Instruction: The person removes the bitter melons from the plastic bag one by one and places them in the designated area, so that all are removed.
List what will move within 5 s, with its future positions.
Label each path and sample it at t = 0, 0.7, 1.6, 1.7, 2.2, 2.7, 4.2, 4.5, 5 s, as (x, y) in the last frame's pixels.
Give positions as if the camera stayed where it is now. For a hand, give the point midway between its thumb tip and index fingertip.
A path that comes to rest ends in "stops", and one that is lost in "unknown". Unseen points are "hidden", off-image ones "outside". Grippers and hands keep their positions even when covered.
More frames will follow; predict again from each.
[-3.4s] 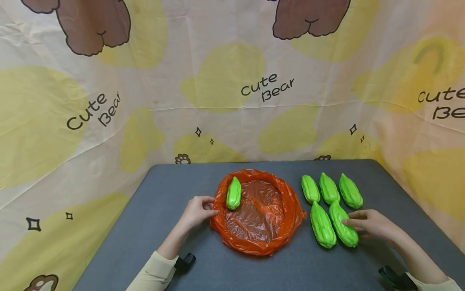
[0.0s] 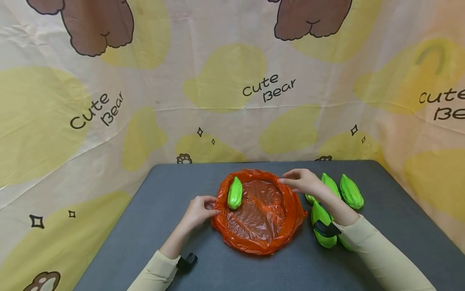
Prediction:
green bitter melon: (235, 194) (235, 194) (235, 194) (235, 194) (234, 194) (235, 195) (246, 191) (250, 191) (258, 192)
right hand: (279, 179) (257, 180) (237, 188) (235, 189) (233, 190) (234, 190) (243, 187) (248, 186) (257, 187)

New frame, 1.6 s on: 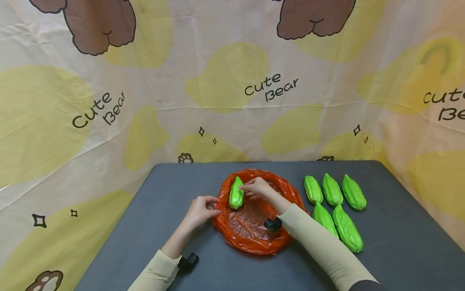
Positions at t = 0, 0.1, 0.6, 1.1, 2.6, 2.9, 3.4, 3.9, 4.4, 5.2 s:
green bitter melon: (236, 194) (236, 194) (235, 194) (236, 194) (247, 190) (252, 191) (260, 192) (275, 191) (291, 190) (319, 192)
right hand: (238, 188) (237, 189) (235, 190) (236, 190) (245, 187) (249, 186) (259, 187) (274, 186) (290, 186) (320, 188)

